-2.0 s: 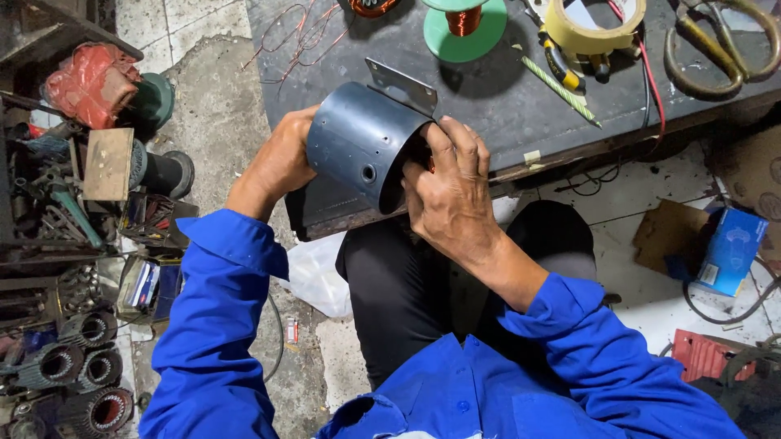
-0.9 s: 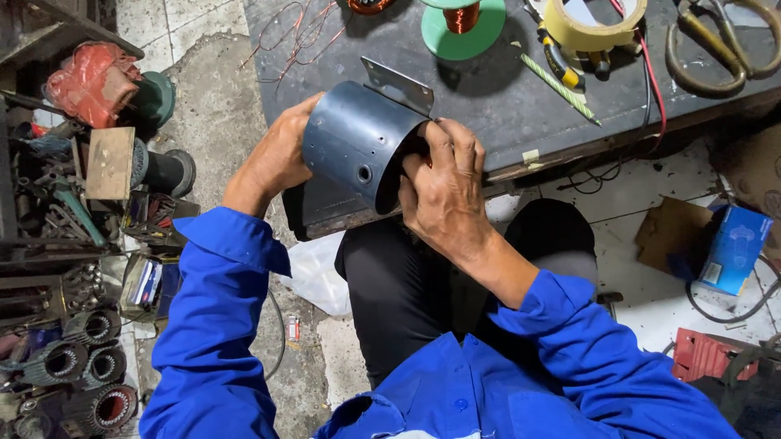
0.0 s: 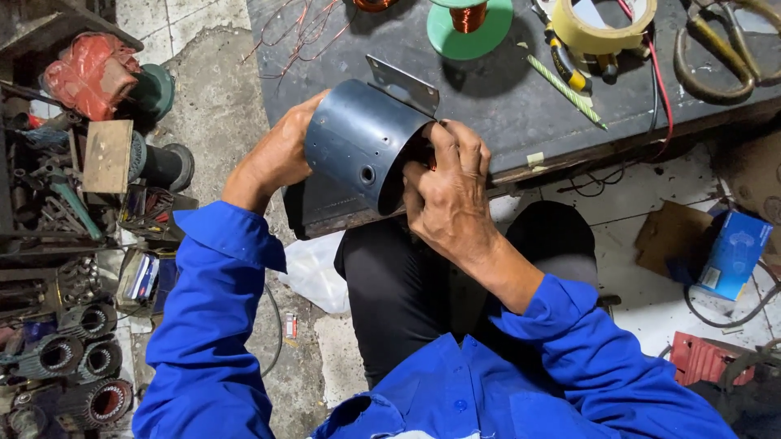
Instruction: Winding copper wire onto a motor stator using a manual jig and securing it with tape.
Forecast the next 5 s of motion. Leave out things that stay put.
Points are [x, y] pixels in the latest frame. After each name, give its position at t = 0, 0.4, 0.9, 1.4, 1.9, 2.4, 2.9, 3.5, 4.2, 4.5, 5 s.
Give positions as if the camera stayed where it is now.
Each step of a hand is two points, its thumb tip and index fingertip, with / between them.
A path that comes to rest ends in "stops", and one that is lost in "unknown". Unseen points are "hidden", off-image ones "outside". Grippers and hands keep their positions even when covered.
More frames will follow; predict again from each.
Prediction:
roll of yellowish masking tape: [603, 19] [603, 19] [603, 19] [603, 19] [603, 19] [603, 19] [603, 19] [603, 19] [603, 19] [603, 19] outside
left hand: [359, 154]/[373, 125] [365, 150]/[374, 112] [354, 156]/[366, 124] [364, 157]/[370, 130] [359, 150]/[365, 126] [353, 146]/[360, 129] [357, 148]/[353, 138] [359, 146]/[346, 96] [359, 143]/[355, 90] [360, 144]/[358, 96] [358, 151]/[358, 111]
right hand: [413, 179]/[413, 180] [410, 175]/[414, 173] [413, 179]/[413, 182] [412, 182]/[413, 179] [408, 175]/[412, 184] [415, 176]/[408, 176] [419, 175]/[410, 175] [419, 175]/[409, 175] [407, 191]/[406, 181] [567, 59]/[602, 8] [610, 17]/[626, 14]

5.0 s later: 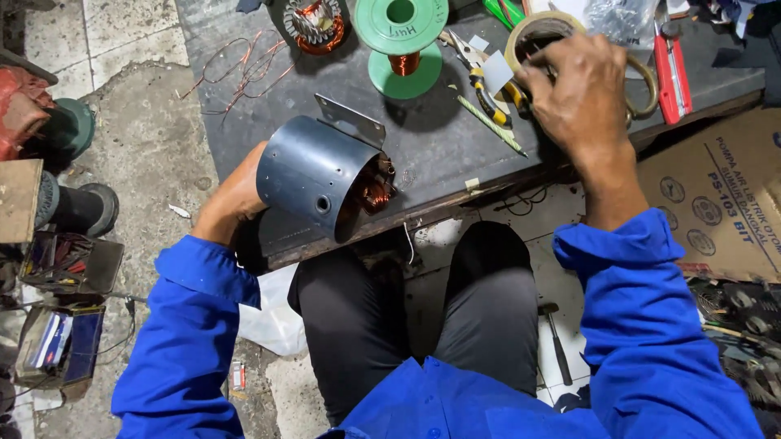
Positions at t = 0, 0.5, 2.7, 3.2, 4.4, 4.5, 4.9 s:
blue-grey cylindrical motor housing with copper windings: [321, 171] [323, 176] [333, 235] stops
roll of yellowish masking tape: [539, 40] [552, 29] hidden [563, 74] stops
large metal scissors: [639, 88] [639, 88] [639, 88] [591, 108] [701, 91] [622, 119] [408, 204]
long white insulation film sheet: hidden hidden [505, 180] [397, 160] [206, 147] [227, 150] [294, 155]
left hand: [310, 184]/[309, 146] [315, 190]/[318, 157] [493, 262]/[502, 249] [419, 195]/[423, 150] [186, 161]/[181, 146] [206, 161]/[180, 121] [287, 174]/[287, 138]
right hand: [521, 68]/[533, 66] [499, 82]/[509, 48] [627, 37]/[632, 68] [618, 111]/[635, 83] [685, 96]/[693, 99] [592, 123]/[616, 104] [402, 163]/[417, 143]

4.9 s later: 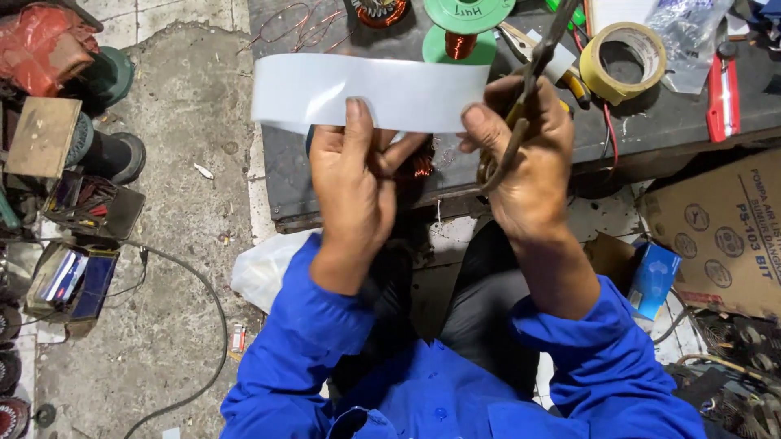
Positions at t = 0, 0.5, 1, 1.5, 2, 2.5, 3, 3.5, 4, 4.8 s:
large metal scissors: [525, 98] [532, 106] [489, 199] [478, 194] [474, 192] [472, 192] [472, 189] [473, 179] [483, 182] [468, 195]
long white insulation film sheet: [369, 93] [428, 128] [419, 114] [425, 118] [425, 118] [426, 123] [424, 129] [426, 138] [414, 124] [414, 129]
left hand: [361, 108]/[360, 79] [457, 158]/[438, 105] [452, 80]/[413, 93] [464, 86]/[460, 93] [459, 90]/[453, 98] [459, 96]/[451, 104] [460, 101]/[422, 116] [464, 109]/[453, 122] [447, 93]/[432, 103] [459, 116]/[451, 103]
right hand: [469, 114]/[486, 98] [466, 132]/[487, 115] [476, 207]/[464, 208] [462, 199]/[469, 216] [457, 200]/[465, 215] [455, 202]/[474, 220] [452, 200]/[470, 217] [454, 185]/[468, 210] [467, 188]/[461, 203] [450, 206]/[470, 224]

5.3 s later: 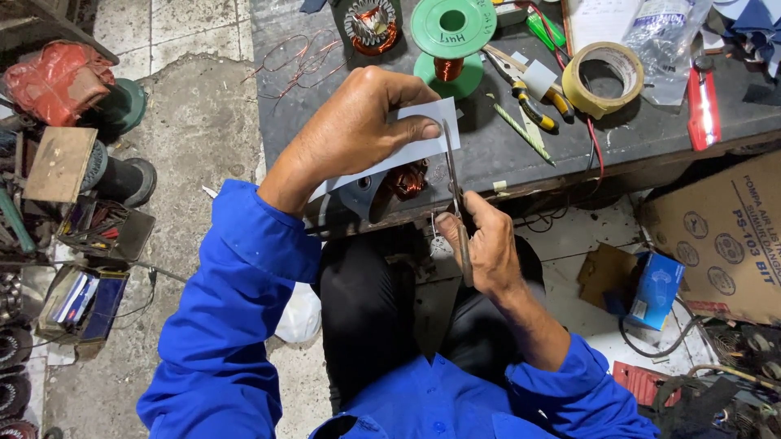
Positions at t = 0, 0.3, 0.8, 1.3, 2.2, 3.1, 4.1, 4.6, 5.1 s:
roll of yellowish masking tape: [603, 78] [603, 78] [603, 78] [603, 78] [603, 78] [603, 78] [585, 83] stops
large metal scissors: [458, 205] [459, 205] [457, 204] [456, 203] [460, 191] [530, 122] [521, 137] stops
long white insulation film sheet: [400, 146] [402, 145] [401, 147] [399, 150] [404, 161] hidden [575, 29] stops
left hand: [441, 132]/[438, 116] [444, 131]/[441, 114] [442, 132]/[443, 110] [440, 135]/[446, 58] [449, 153]/[442, 48] [401, 97]/[407, 96] [299, 194]/[276, 174] [311, 210]/[293, 189] [309, 216]/[293, 198]
right hand: [439, 215]/[461, 232] [440, 213]/[455, 229] [439, 213]/[451, 227] [436, 217]/[453, 231] [444, 204]/[442, 217] [536, 132]/[569, 113] [604, 85]/[588, 39] [439, 134]/[443, 126] [453, 127]/[446, 135]

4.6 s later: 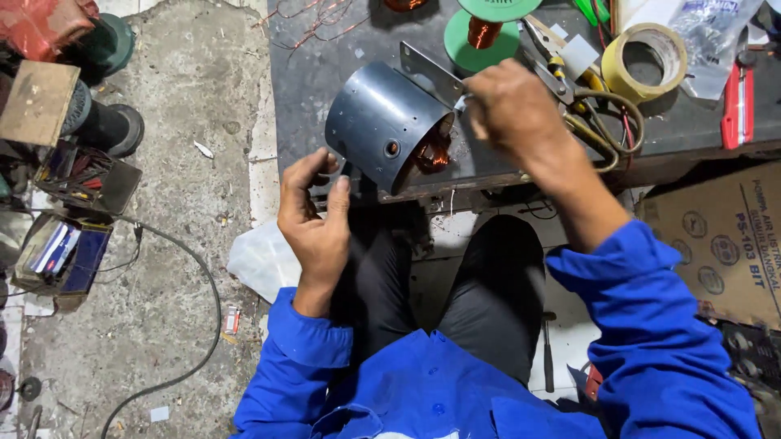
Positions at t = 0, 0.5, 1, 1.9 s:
small white insulation strip: [461, 104] [467, 92] [474, 76] [436, 222]
left hand: [338, 179]/[322, 154] [336, 185]/[320, 164] [343, 194]/[328, 174] [439, 239]/[433, 223]
right hand: [473, 109]/[478, 100] [486, 104]/[478, 110] [499, 85]/[499, 88] [451, 230]/[442, 223]

